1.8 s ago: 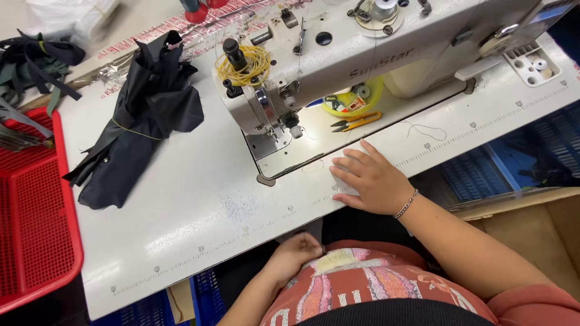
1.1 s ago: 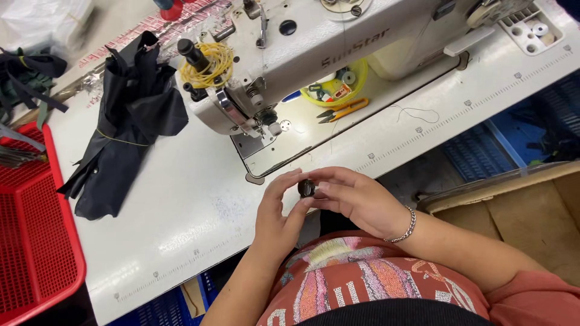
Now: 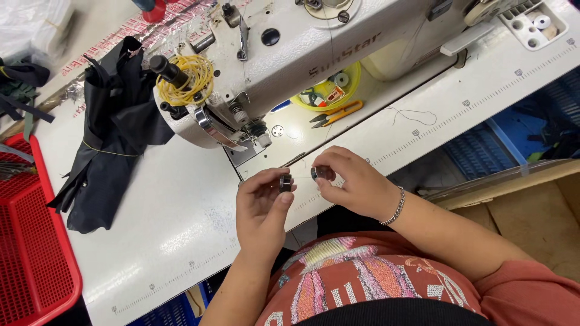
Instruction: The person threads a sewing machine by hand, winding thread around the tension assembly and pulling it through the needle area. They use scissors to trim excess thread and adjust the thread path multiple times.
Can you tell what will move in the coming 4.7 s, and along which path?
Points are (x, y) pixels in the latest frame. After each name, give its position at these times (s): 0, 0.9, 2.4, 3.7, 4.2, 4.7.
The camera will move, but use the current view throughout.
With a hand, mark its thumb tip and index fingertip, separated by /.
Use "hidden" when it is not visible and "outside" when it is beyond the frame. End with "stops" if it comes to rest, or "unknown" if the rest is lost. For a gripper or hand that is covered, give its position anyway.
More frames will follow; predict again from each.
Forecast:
metal bobbin case: (285, 183) (282, 141) hidden hidden hidden hidden
silver bobbin: (319, 173) (287, 157) hidden hidden hidden hidden
left hand: (289, 193)/(271, 177) (287, 176)/(286, 165) (258, 177)/(267, 169) (200, 215)/(204, 209) (188, 187)/(189, 175) (145, 226)/(153, 233)
right hand: (319, 180)/(313, 166) (292, 169)/(286, 149) (270, 143)/(269, 131) (269, 150)/(261, 133) (270, 150)/(263, 132) (270, 150)/(263, 138)

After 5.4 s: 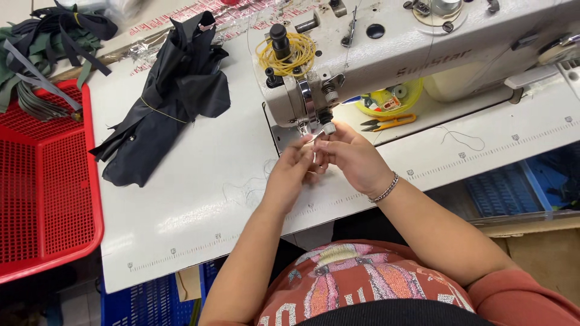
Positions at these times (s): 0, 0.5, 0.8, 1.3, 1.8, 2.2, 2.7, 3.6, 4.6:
tangle of dark thread: (252, 187) (200, 212) (190, 216) (270, 187) (208, 214) (248, 188) (185, 229) (159, 226) (219, 202)
left hand: (310, 153)/(311, 139) (165, 215)/(167, 216) (116, 211)/(113, 200) (260, 179)/(269, 182) (139, 217)/(142, 207) (295, 160)/(308, 163) (132, 229)/(135, 219) (128, 240)/(124, 237) (195, 201)/(203, 199)
right hand: (320, 144)/(316, 137) (323, 143)/(318, 137) (321, 145)/(318, 139) (323, 147)/(318, 138) (321, 147)/(325, 145) (323, 148)/(322, 138) (322, 148)/(321, 137) (323, 146)/(329, 146) (318, 151)/(312, 140)

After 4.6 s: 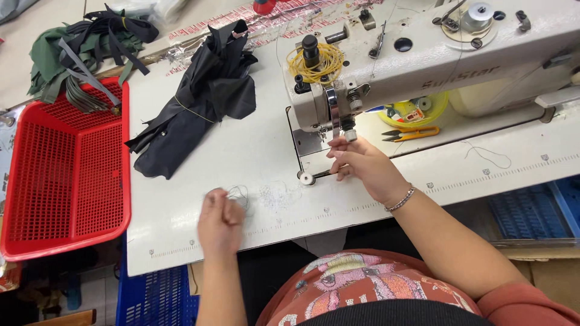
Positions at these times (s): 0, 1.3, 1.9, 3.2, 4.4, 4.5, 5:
silver bobbin: (306, 179) (291, 146) (322, 144) hidden hidden hidden hidden
tangle of dark thread: (237, 197) (273, 177) (269, 181) (276, 181) (254, 206) (276, 191) (233, 192)
left hand: (215, 194)/(223, 193) (285, 174)/(287, 182) (294, 169)/(302, 168) (304, 171)/(314, 173) (297, 174)/(306, 175) (262, 182)/(271, 183) (266, 164)/(269, 152)
right hand: (336, 155)/(331, 144) (297, 151)/(292, 144) (321, 148)/(323, 139) (339, 165)/(343, 131) (353, 153)/(340, 138) stops

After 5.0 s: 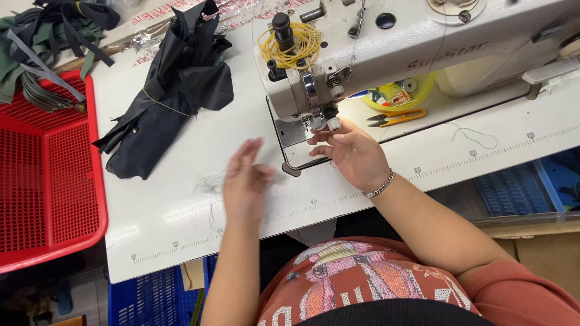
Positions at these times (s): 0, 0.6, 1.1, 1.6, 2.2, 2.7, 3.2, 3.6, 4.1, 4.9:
tangle of dark thread: (214, 188) (193, 191) (260, 169) (224, 173) (251, 196) (213, 198) (250, 176) (260, 163) (218, 175) (246, 171)
left hand: (246, 157)/(250, 143) (149, 199)/(159, 208) (306, 140)/(285, 123) (193, 184)/(192, 184) (305, 147)/(312, 135) (158, 185)/(164, 191) (296, 140)/(297, 127) (241, 164)/(245, 162) (251, 149)/(254, 137) (301, 146)/(299, 132)
right hand: (336, 140)/(319, 124) (333, 141)/(318, 124) (334, 142)/(324, 126) (332, 143)/(331, 137) (333, 142)/(320, 129) (332, 145)/(320, 128) (333, 144)/(321, 126) (334, 148)/(320, 126) (332, 151)/(317, 125) (328, 143)/(319, 122)

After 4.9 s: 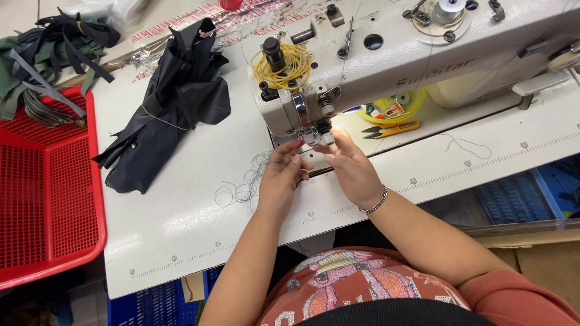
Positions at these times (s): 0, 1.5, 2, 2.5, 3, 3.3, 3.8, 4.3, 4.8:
tangle of dark thread: (245, 184) (195, 206) (250, 188) (249, 171) (189, 209) (249, 183) (248, 183) (237, 186) (181, 216)
left hand: (298, 157)/(297, 144) (210, 168)/(220, 165) (309, 156)/(310, 144) (243, 173)/(248, 173) (207, 175)/(212, 165) (306, 152)/(305, 140) (311, 150)/(313, 141) (263, 168)/(269, 168) (201, 182)/(206, 168)
right hand: (325, 155)/(315, 135) (331, 155)/(316, 140) (331, 154)/(318, 140) (332, 152)/(318, 144) (332, 153)/(319, 146) (334, 153)/(319, 140) (334, 154)/(316, 136) (336, 154)/(319, 140) (335, 157)/(321, 145)

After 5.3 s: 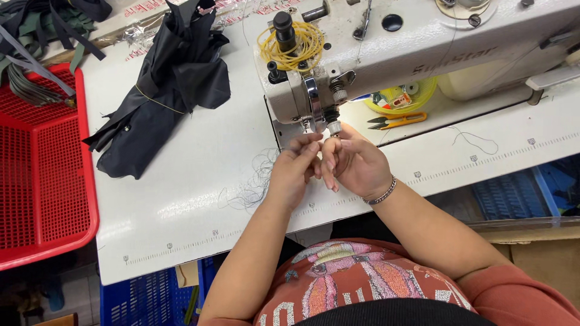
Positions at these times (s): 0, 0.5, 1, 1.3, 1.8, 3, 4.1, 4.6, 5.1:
tangle of dark thread: (254, 183) (233, 182) (245, 183) (232, 186) (244, 185) (260, 191) (360, 182) (461, 136) (431, 151)
left hand: (316, 144)/(320, 137) (266, 155)/(273, 151) (281, 184)/(291, 184) (247, 153)/(260, 161) (298, 166)/(293, 184) (296, 181)/(295, 202) (346, 210)/(324, 156) (393, 193)/(389, 159) (378, 191)/(379, 172)
right hand: (342, 143)/(329, 136) (341, 146)/(325, 132) (340, 148)/(323, 130) (337, 147)/(320, 128) (339, 148)/(324, 131) (372, 134)/(375, 143) (381, 148)/(369, 173) (454, 142)/(473, 132) (434, 153)/(427, 146)

